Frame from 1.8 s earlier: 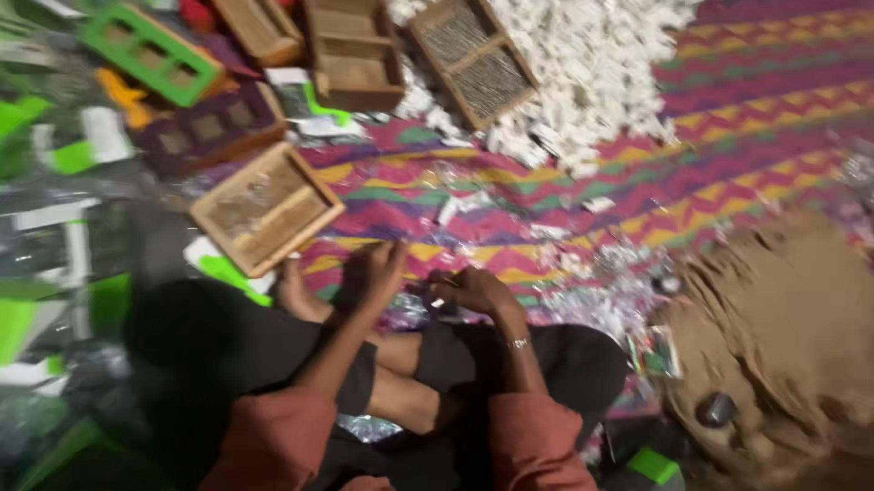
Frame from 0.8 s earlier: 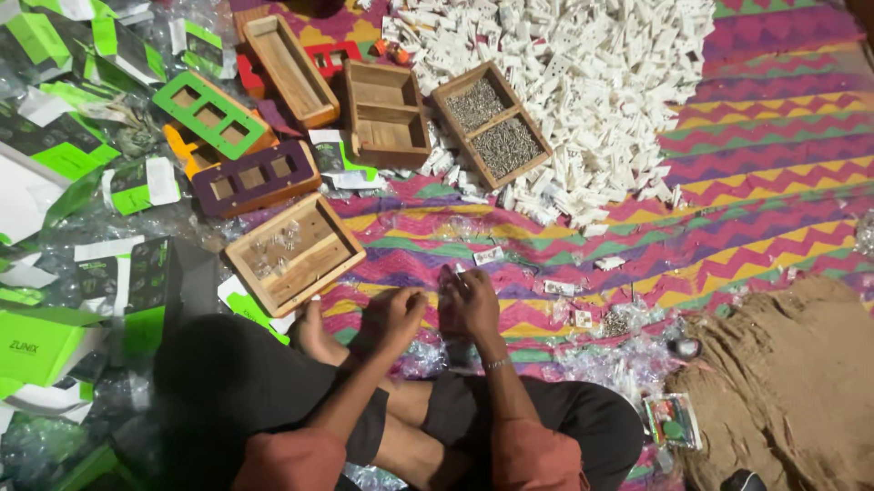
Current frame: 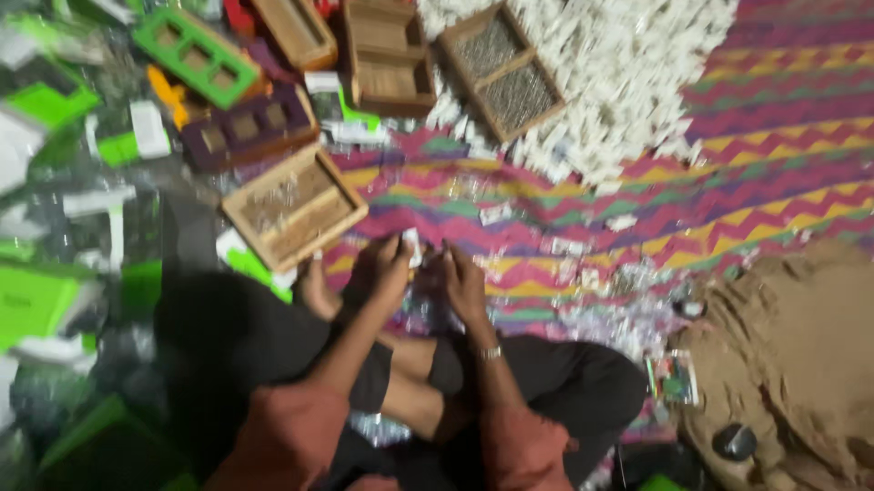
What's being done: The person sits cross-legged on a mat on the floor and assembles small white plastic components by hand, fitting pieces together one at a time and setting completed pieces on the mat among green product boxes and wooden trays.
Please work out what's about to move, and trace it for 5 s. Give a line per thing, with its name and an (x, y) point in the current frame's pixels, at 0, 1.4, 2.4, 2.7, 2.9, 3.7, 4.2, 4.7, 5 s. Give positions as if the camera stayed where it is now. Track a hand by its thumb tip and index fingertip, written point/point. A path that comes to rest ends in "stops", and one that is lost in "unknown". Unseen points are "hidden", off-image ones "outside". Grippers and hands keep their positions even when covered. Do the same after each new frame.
small white plastic switch piece: (411, 247) (416, 261) (414, 264) (413, 265) (415, 267) (417, 260) (425, 264) (426, 259) (431, 260)
left hand: (413, 237)/(420, 242) (407, 233)/(421, 248) (412, 228)/(426, 239) (415, 224)/(427, 236) (419, 232)/(431, 242) (436, 252)/(433, 251) (423, 248)/(428, 245) (431, 252)/(430, 244) (435, 256)/(432, 244)
right hand: (447, 253)/(447, 237) (427, 279)/(422, 258) (421, 271)/(423, 253) (420, 271)/(425, 269) (421, 275)/(429, 270) (428, 271)/(433, 267) (447, 255)/(442, 256) (438, 258)/(440, 256) (446, 253)/(451, 258)

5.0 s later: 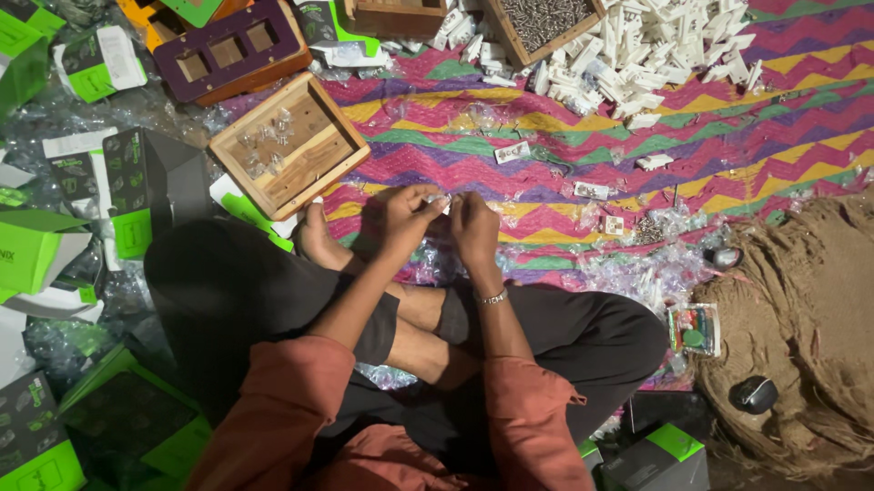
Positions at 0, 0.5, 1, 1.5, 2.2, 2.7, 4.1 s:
small white plastic switch piece: (440, 203) (456, 215) (435, 199) (437, 203) (441, 204) (452, 205) (434, 191)
left hand: (444, 198)/(441, 185) (449, 210)/(455, 190) (444, 201)/(442, 190) (458, 198)/(447, 199) (453, 211)/(456, 198) (462, 213)/(465, 202) (438, 176)/(442, 170)
right hand: (456, 195)/(461, 201) (483, 182)/(471, 192) (458, 193)/(452, 203) (453, 195)/(444, 200) (475, 183)/(460, 195) (483, 182)/(470, 195) (436, 193)/(436, 201)

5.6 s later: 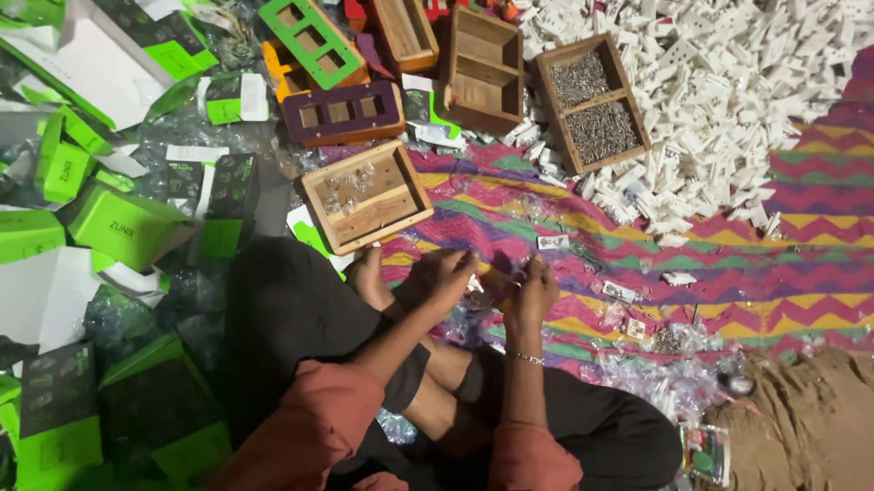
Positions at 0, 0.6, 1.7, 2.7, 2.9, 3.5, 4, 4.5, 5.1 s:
small white plastic switch piece: (552, 241) (552, 241) (492, 260) (470, 269) (470, 270) (464, 266) (468, 270) (469, 273) (473, 267)
small thin screwdriver: (535, 255) (485, 279) hidden hidden hidden hidden (486, 269) (488, 271) (498, 270)
left hand: (485, 245)/(486, 249) (477, 247)/(485, 267) (487, 263)/(491, 267) (477, 262)/(491, 261) (475, 260)/(487, 264) (467, 254)/(481, 251) (478, 258)/(487, 256) (478, 253)/(488, 258) (491, 265)/(485, 271)
right hand: (538, 255)/(529, 260) (475, 285)/(476, 276) (499, 269)/(499, 270) (486, 285)/(489, 275) (485, 287)/(486, 276) (472, 287)/(479, 278) (479, 276)/(483, 277) (476, 279)/(476, 285) (477, 280)/(482, 280)

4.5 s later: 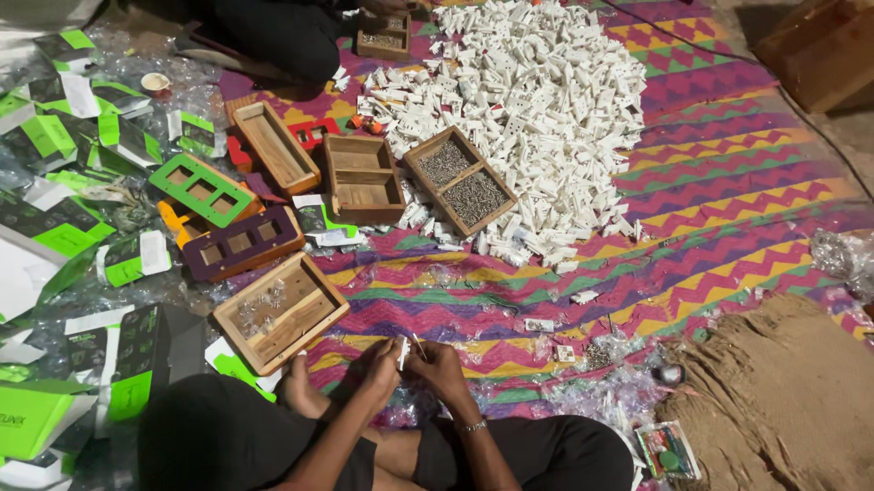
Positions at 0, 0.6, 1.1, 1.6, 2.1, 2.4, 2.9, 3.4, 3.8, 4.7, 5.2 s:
small thin screwdriver: (418, 345) (427, 341) (434, 338) (431, 340) (427, 342) (436, 340) (450, 337) (428, 342) (426, 344) (420, 348) hidden
left hand: (403, 331)/(415, 333) (417, 339)/(416, 347) (409, 342)/(406, 329) (428, 349)/(424, 334) (421, 345)/(412, 324) (420, 351)/(415, 333) (433, 358)/(427, 343) (408, 353)/(399, 318) (404, 345)/(388, 317) (412, 350)/(409, 343) (417, 367)/(424, 332)
right hand: (409, 357)/(410, 362) (411, 357)/(416, 356) (426, 346)/(420, 347) (432, 346)/(429, 345) (421, 345)/(417, 355) (427, 339)/(430, 344) (436, 333)/(429, 344) (421, 350)/(413, 354) (409, 354)/(408, 345) (414, 358)/(416, 352) (469, 326)/(471, 322)

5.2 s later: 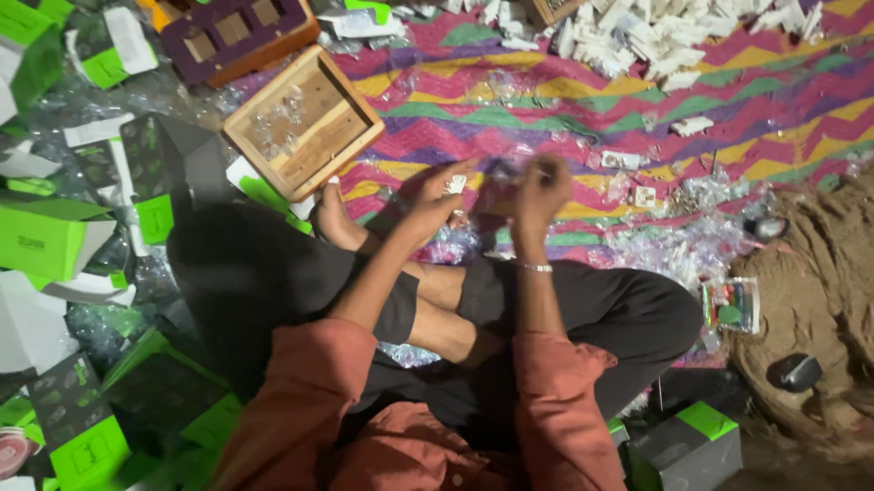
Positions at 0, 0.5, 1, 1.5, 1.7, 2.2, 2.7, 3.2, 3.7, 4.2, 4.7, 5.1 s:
small white plastic switch piece: (455, 184) (443, 169) (451, 164) (460, 159) (444, 163) (445, 177) hidden hidden hidden hidden hidden hidden
small thin screwdriver: hidden hidden hidden (492, 175) (487, 168) (461, 175) (485, 172) (510, 169) (534, 166) (526, 165) (516, 161) (508, 158)
left hand: (466, 197)/(475, 157) (459, 169)/(458, 139) (425, 146)/(432, 139) (469, 172)/(480, 170) (461, 172)/(468, 172) (414, 159)/(420, 157) (489, 229)/(484, 198) (455, 203)/(462, 195) (451, 173)/(442, 182) (453, 183)/(452, 179) (455, 172)/(450, 159) (424, 16)/outside
right hand: (534, 153)/(536, 147) (449, 193)/(454, 175) (423, 152)/(438, 131) (481, 179)/(484, 175) (473, 175)/(483, 156) (454, 190)/(457, 172) (588, 134)/(600, 129) (554, 160)/(585, 144) (519, 177)/(529, 156) (525, 167)/(526, 157) (511, 167)/(517, 166) (503, 162)/(499, 147)

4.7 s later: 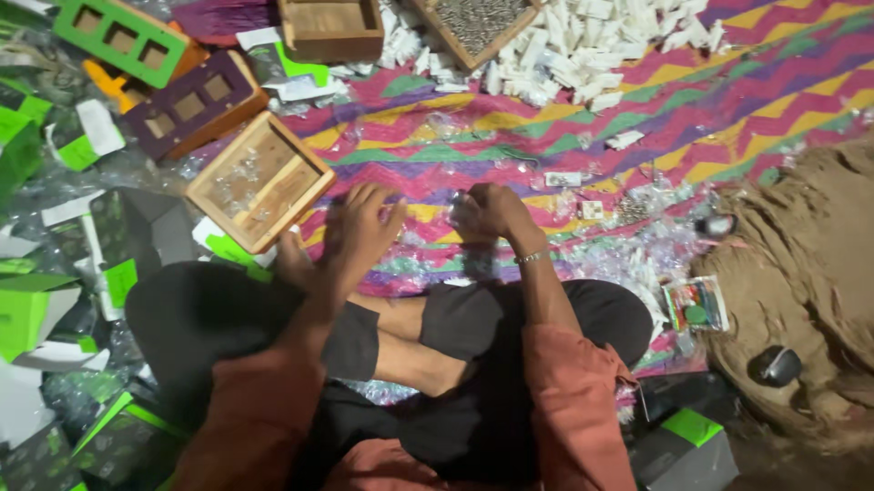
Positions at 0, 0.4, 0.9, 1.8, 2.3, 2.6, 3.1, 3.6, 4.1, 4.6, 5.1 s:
small thin screwdriver: (463, 191) (456, 189) (448, 187) (446, 181) (444, 183) (444, 186) hidden hidden hidden hidden hidden
empty two-compartment wooden box: (332, 23) outside outside outside stops
small white plastic switch piece: hidden hidden hidden hidden (458, 92) (452, 124) (452, 162) stops
small white plastic switch piece: hidden hidden hidden hidden hidden hidden (376, 165) (376, 165) (371, 204) (389, 188) (386, 180)
small white plastic switch piece: hidden hidden hidden hidden hidden hidden (426, 196) (393, 220) (393, 220) (393, 220) hidden
left hand: (401, 207)/(396, 196) (361, 73)/(370, 24) (306, 27)/outside (466, 96)/(438, 55) (468, 87)/(447, 69) (450, 130)/(441, 98) (432, 205)/(442, 172) (371, 228)/(370, 197) (361, 207)/(373, 184) (403, 199)/(394, 181) (382, 179)/(391, 174)
right hand: (458, 197)/(466, 195) (452, 193)/(448, 180) (444, 188)/(443, 177) (440, 181)/(442, 176) (438, 183)/(442, 182) (438, 188)/(441, 182) (447, 198)/(450, 190) (452, 176)/(468, 157) (437, 209)/(434, 186) (415, 206)/(408, 200) (409, 210)/(405, 203)

